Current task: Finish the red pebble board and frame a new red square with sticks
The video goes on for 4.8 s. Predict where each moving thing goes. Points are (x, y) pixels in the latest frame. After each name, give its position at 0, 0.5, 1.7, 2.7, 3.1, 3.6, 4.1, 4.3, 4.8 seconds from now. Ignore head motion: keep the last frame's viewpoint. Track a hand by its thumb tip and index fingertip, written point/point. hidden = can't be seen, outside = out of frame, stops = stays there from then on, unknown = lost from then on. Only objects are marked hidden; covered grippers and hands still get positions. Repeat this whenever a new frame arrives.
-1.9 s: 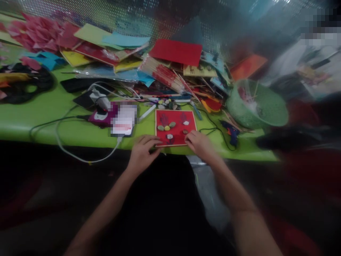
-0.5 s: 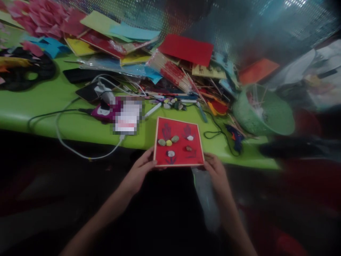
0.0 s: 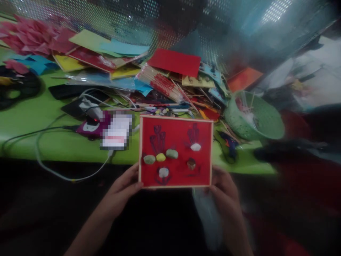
red stick-framed pebble board: (176, 152) (178, 140) (171, 146) stops
grey-green oval pebble: (172, 154) (175, 138) (169, 139) (166, 114) (163, 118) stops
blue hot glue gun: (229, 143) (229, 143) (229, 143) (233, 141) (239, 142) (246, 132) (199, 122) (191, 123) (187, 124)
left hand: (142, 181)/(144, 160) (158, 158)/(158, 143) (149, 157)/(152, 150) (165, 117)/(164, 113) (164, 121)/(163, 115) (165, 123)/(165, 116) stops
right hand: (211, 184)/(212, 167) (203, 159)/(204, 148) (173, 141)/(171, 139) (231, 143)/(236, 143) (236, 146)/(248, 144) (239, 144)/(235, 142) (197, 131)/(192, 132) (190, 131)/(186, 132) (183, 131)/(184, 138)

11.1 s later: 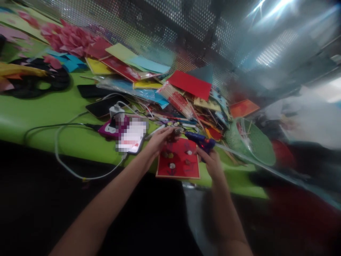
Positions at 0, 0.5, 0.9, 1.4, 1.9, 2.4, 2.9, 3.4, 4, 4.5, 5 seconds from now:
grey-green oval pebble: (177, 131) (178, 133) (179, 134) (179, 150) (178, 151) stops
blue hot glue gun: (201, 142) (202, 141) (224, 150) (231, 164) (230, 166) (230, 166) (232, 167) (234, 167) (249, 173) (235, 167) (230, 168)
left hand: (176, 128)/(178, 129) (177, 131)/(177, 130) (180, 137)/(179, 131) (181, 152)/(181, 148) (180, 154)/(180, 151) (178, 155)/(180, 153) (177, 151)/(177, 149) (178, 151)/(176, 154) (168, 152)/(167, 144) (162, 164)/(163, 160) (161, 172)/(163, 166)
right hand: (197, 148)/(195, 153) (197, 147)/(195, 153) (220, 157)/(213, 159) (228, 169)/(221, 170) (228, 172)/(221, 170) (227, 173)/(220, 171) (229, 173)/(222, 172) (230, 173)/(223, 170) (248, 175)/(238, 174) (236, 166)/(230, 175) (230, 169)/(228, 167)

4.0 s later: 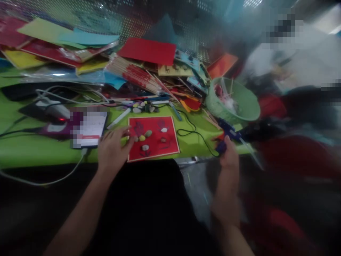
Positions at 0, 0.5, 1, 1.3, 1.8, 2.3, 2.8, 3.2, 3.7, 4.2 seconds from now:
red stick-framed pebble board: (153, 138) (153, 138) (153, 138) (153, 138) (153, 138) (153, 138) (155, 136) (158, 138) (162, 127) (165, 91)
grey-green oval pebble: (149, 133) (149, 133) (149, 133) (149, 133) (149, 133) (149, 133) (150, 133) (152, 135) (159, 121) (161, 87)
blue hot glue gun: (228, 133) (218, 132) (210, 134) stops
left hand: (133, 136)/(131, 128) (130, 149)/(132, 145) (132, 157)/(134, 151) (133, 160)/(133, 153) (122, 163)/(126, 157) (125, 164)/(126, 155) (124, 158)/(127, 151) (122, 132)/(136, 129) (135, 121)/(142, 116) (138, 86)/(143, 86)
right hand: (225, 135)/(217, 137) (218, 131)/(215, 141) (205, 135)/(204, 134) (156, 140)/(154, 140) (162, 146)/(164, 150) (157, 149)/(153, 143) (166, 155)/(164, 153) (166, 158)/(165, 157) (169, 151)/(168, 143) (181, 92)/(179, 89)

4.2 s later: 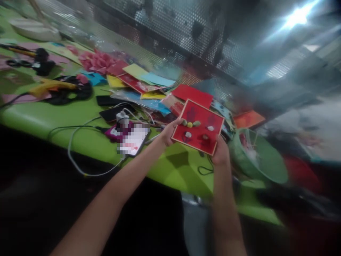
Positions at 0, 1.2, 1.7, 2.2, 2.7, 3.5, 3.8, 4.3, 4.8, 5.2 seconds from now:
red stick-framed pebble board: (198, 127) (192, 135) (192, 139) (192, 140) (192, 140) (193, 139) (192, 139) (191, 138) (190, 134) (190, 134)
grey-green oval pebble: (197, 124) (187, 134) (189, 137) (188, 138) (188, 138) (189, 137) (187, 137) (188, 136) (187, 133) (187, 133)
left hand: (184, 121)/(187, 122) (180, 126)/(181, 126) (186, 133)/(185, 129) (188, 137)/(185, 131) (187, 134)/(184, 130) (188, 133)/(185, 130) (188, 138)/(184, 130) (184, 126)/(182, 126) (181, 123)/(179, 122) (181, 122)/(179, 122)
right hand: (215, 135)/(212, 131) (206, 142)/(205, 138) (203, 140)/(204, 137) (203, 140)/(205, 138) (201, 141)/(204, 137) (201, 141)/(204, 135) (201, 140)/(204, 135) (202, 140)/(204, 135) (197, 144)/(201, 135) (200, 142)/(202, 137)

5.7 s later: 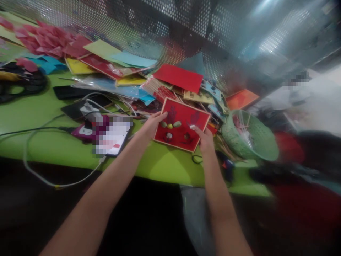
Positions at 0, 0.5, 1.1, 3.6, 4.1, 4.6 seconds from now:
red stick-framed pebble board: (181, 125) (182, 125) (182, 123) (186, 142) (186, 123) (185, 123)
grey-green oval pebble: (177, 124) (177, 124) (178, 121) (178, 140) (181, 124) (182, 122)
left hand: (169, 112)/(168, 112) (168, 111)/(168, 112) (166, 111)/(173, 113) (168, 128)/(170, 127) (167, 113)/(176, 113) (169, 110)/(179, 114)

